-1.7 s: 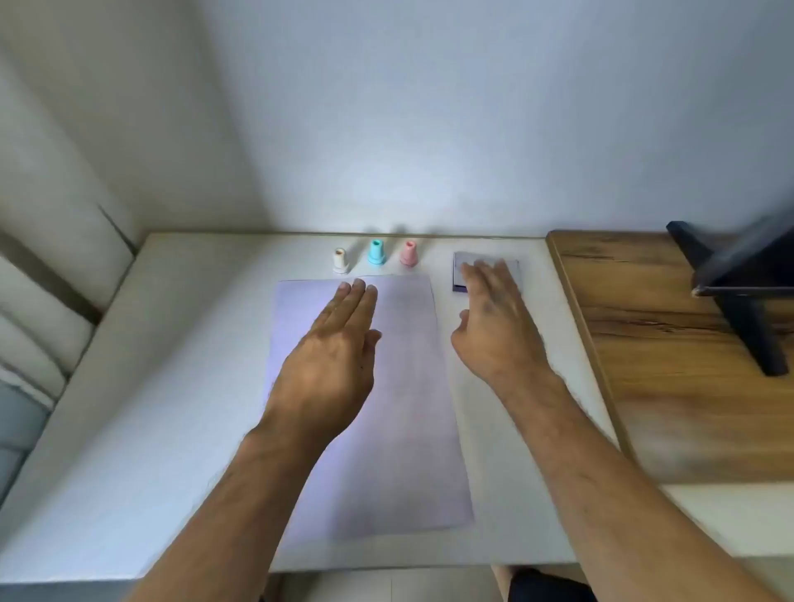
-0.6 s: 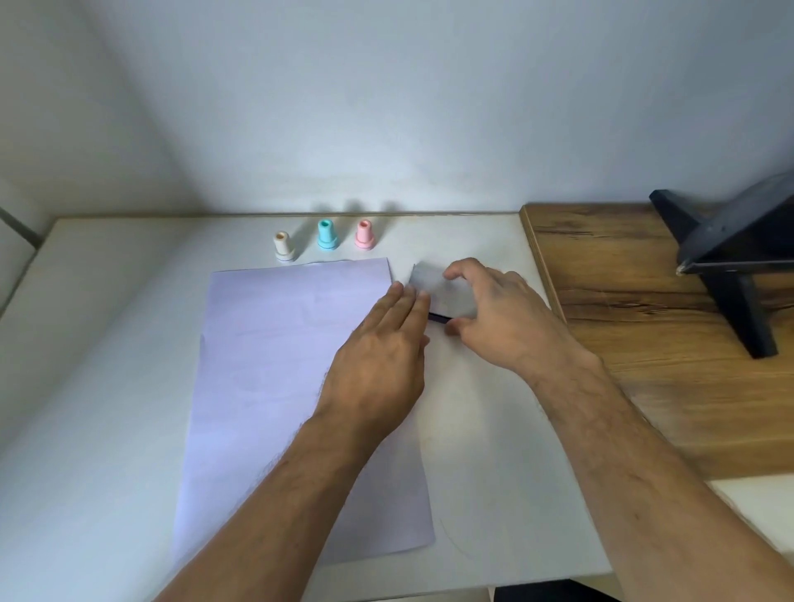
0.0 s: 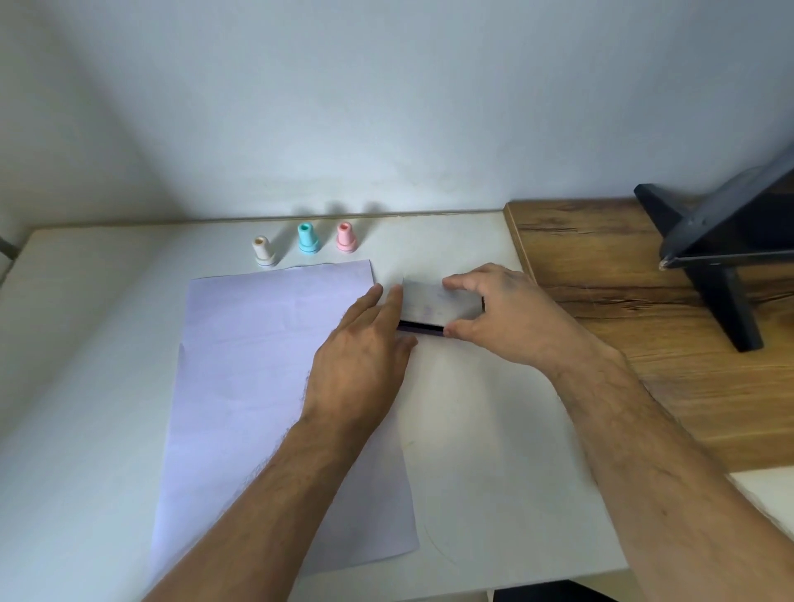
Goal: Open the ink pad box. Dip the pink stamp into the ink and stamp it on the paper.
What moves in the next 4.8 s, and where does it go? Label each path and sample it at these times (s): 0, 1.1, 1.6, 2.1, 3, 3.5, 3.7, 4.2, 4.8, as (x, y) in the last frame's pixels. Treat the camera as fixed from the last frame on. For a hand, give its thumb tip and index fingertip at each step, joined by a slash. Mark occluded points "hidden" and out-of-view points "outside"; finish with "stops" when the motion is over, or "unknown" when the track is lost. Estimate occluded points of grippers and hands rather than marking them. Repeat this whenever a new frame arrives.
purple ink pad box with grey lid: (440, 308) (432, 296) (428, 299) (408, 297) stops
pink stamp: (346, 236) (346, 236) (346, 236) (346, 236) (339, 241) (344, 288) (338, 292) (353, 282) (363, 281)
pink stamp cap: (347, 247) (347, 247) (347, 247) (347, 247) (339, 272) (333, 289) (326, 292) (341, 284) (349, 283)
left hand: (407, 331)/(394, 279) (399, 326)/(401, 292) (396, 328)/(397, 296) (378, 320)/(373, 276) (296, 300)/(285, 253) (330, 316)/(317, 273) (328, 314)/(318, 275) (345, 301)/(334, 267) (354, 301)/(341, 261)
right hand: (444, 327)/(443, 275) (486, 262)/(494, 225) (483, 268)/(492, 222) (452, 263)/(444, 234) (347, 236)/(338, 212) (337, 283)/(344, 268) (345, 288)/(336, 275) (365, 281)/(348, 268) (367, 283)/(361, 262)

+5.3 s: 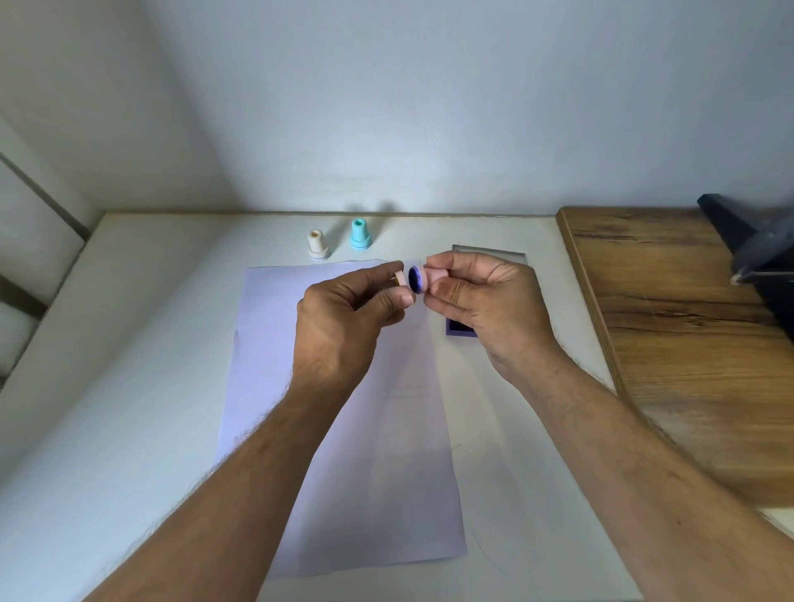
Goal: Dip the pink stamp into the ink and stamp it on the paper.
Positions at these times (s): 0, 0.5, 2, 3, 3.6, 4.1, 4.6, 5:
pink stamp: (427, 278) (435, 258) (470, 298) (466, 303) (466, 302) (471, 297) (328, 287) (257, 287)
pink stamp cap: (401, 281) (397, 271) (434, 299) (440, 309) (441, 312) (410, 292) (242, 294) (205, 312)
left hand: (405, 292)/(400, 263) (395, 293)/(400, 255) (437, 304)/(437, 283) (445, 313)/(447, 294) (440, 321)/(451, 300) (415, 304)/(415, 282) (256, 289)/(239, 269) (208, 305)/(208, 293)
right hand: (432, 282)/(430, 264) (442, 267)/(432, 246) (474, 297)/(457, 287) (481, 299)/(476, 298) (477, 299)/(472, 293) (472, 289)/(472, 273) (347, 276)/(346, 261) (282, 275)/(285, 262)

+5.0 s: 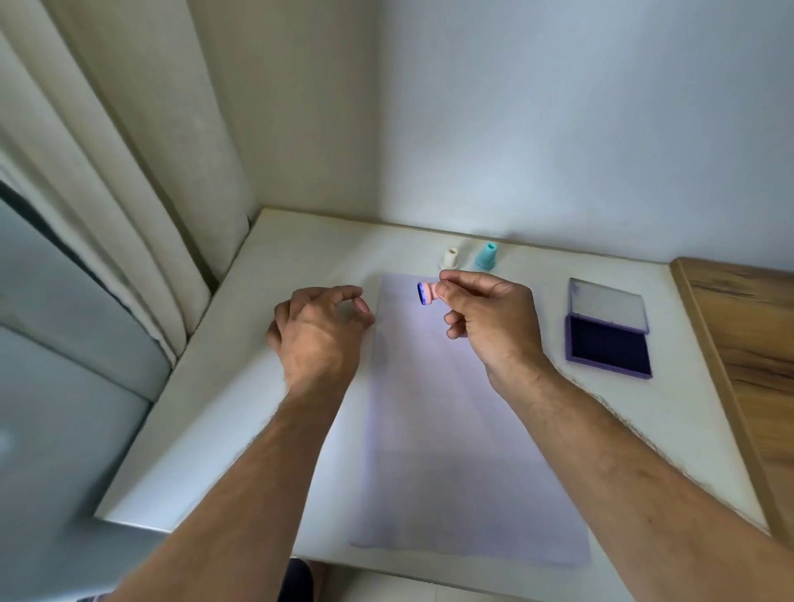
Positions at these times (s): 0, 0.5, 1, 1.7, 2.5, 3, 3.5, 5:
pink stamp: (429, 293) (420, 304) (429, 314) (399, 290) (392, 298) (390, 299) (393, 298) (452, 306)
pink stamp cap: (361, 307) hidden hidden hidden hidden hidden hidden (399, 283)
pale lavender sheet of paper: (459, 405) (465, 407) (476, 421) stops
left hand: (365, 300)/(363, 290) (401, 316)/(378, 273) (424, 332)/(385, 279) (422, 333)/(385, 298) (408, 332)/(385, 306) (410, 334)/(388, 314) (411, 332)/(388, 306) (415, 284)/(407, 265)
right hand: (443, 285)/(444, 273) (432, 297)/(432, 284) (437, 305)/(439, 287) (395, 279)/(396, 265) (403, 288)/(399, 272) (403, 299)/(395, 274) (405, 290)/(397, 278) (460, 315)/(459, 302)

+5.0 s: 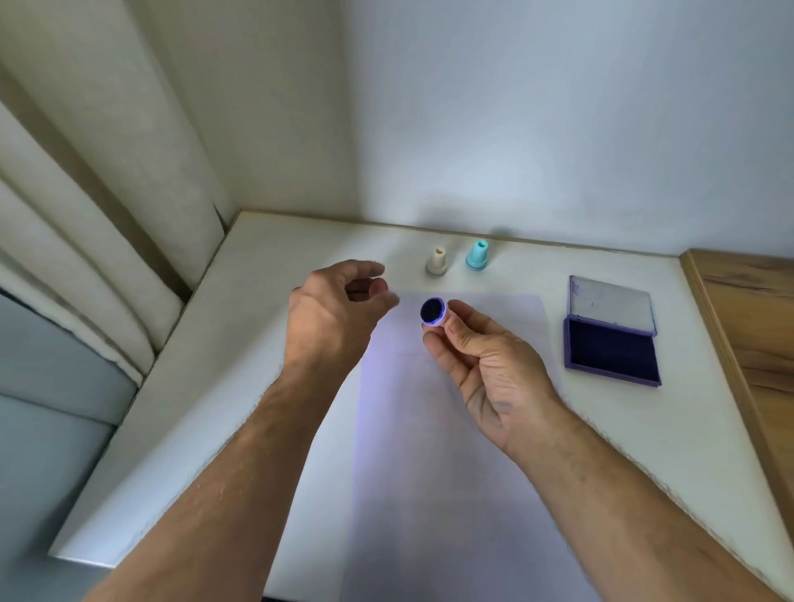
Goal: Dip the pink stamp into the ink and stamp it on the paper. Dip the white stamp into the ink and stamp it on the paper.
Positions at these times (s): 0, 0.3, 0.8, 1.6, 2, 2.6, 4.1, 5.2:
pink stamp: (434, 313) (449, 311) (472, 288) (481, 293) (481, 299) (477, 306) (488, 307) hidden
pink stamp cap: (377, 288) (398, 285) (433, 279) (462, 282) (461, 292) (459, 304) (473, 304) hidden
left hand: (394, 289)/(385, 268) (427, 291)/(418, 272) (434, 282)/(423, 283) (464, 293)/(467, 274) (461, 297)/(462, 282) (465, 311)/(464, 288) (470, 311)/(465, 274) (418, 290)/(431, 261)
right hand: (442, 323)/(441, 308) (458, 321)/(454, 302) (474, 302)/(475, 284) (476, 310)/(485, 283) (481, 305)/(488, 281) (480, 316)/(486, 289) (502, 301)/(493, 303) (477, 245)/(471, 222)

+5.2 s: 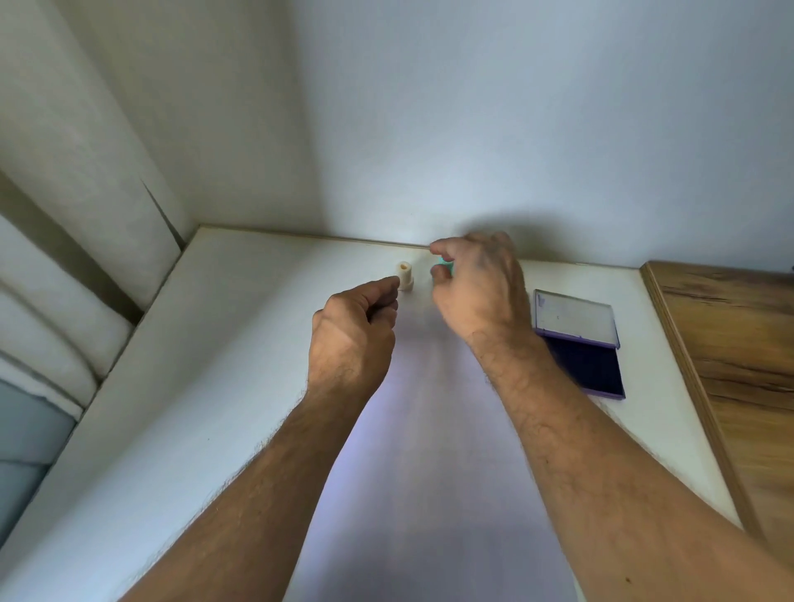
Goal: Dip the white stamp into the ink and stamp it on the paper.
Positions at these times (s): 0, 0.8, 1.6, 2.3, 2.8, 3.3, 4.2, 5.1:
white stamp: (404, 274) (427, 301) (447, 323) (470, 323) (486, 311) (561, 333) (552, 349) (554, 349)
white stamp cap: (404, 285) (412, 301) (433, 319) (454, 319) (447, 301) (481, 325) (457, 319) (449, 320)
left hand: (383, 308)/(396, 277) (411, 315)/(395, 269) (441, 338)/(438, 299) (455, 335)/(457, 301) (443, 320)/(443, 291) (479, 339)/(478, 311) (454, 333)/(459, 308) (446, 335)/(451, 310)
right hand: (443, 260)/(436, 237) (431, 300)/(438, 282) (456, 320)/(447, 319) (475, 314)/(464, 316) (490, 321)/(486, 299) (559, 326)/(565, 310) (558, 342)/(558, 332) (559, 339)/(566, 327)

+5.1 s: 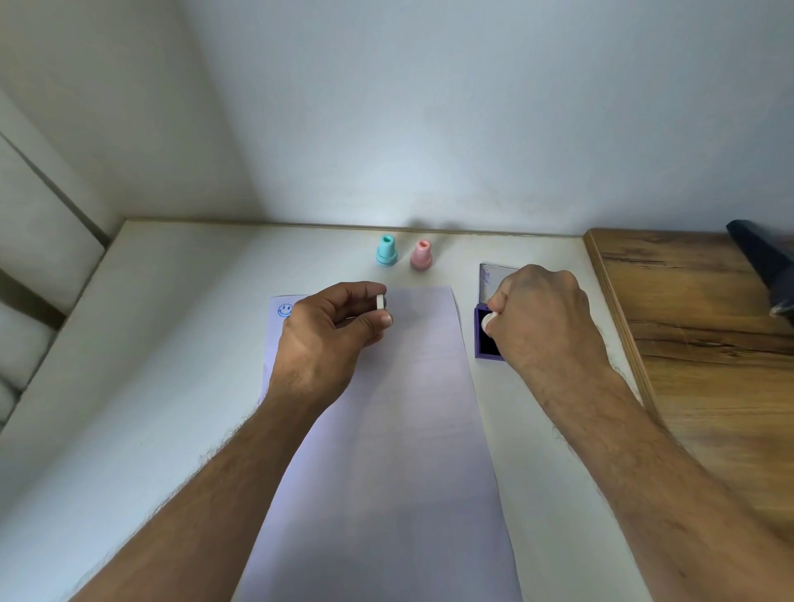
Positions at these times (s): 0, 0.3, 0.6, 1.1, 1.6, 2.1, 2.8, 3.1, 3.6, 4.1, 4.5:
white stamp: (490, 323) (491, 322) (490, 322) (480, 315) (336, 290) (308, 298) (309, 301) (308, 305) stops
white stamp cap: (381, 302) (379, 303) (375, 302) (338, 304) (251, 286) (253, 300) (262, 302) stops
left hand: (382, 317)/(384, 291) (380, 319)/(380, 291) (377, 318)/(377, 292) (343, 321)/(344, 292) (262, 298)/(251, 273) (269, 307)/(257, 292) (272, 305)/(263, 291) (271, 304)/(262, 290) stops
right hand: (497, 312)/(504, 299) (500, 310)/(503, 299) (504, 313)/(505, 301) (494, 308)/(492, 296) (347, 282)/(345, 280) (311, 285)/(313, 266) (311, 291)/(310, 273) (306, 297)/(307, 276) (316, 297)/(308, 281) (308, 309)/(308, 292) (314, 290)/(319, 288)

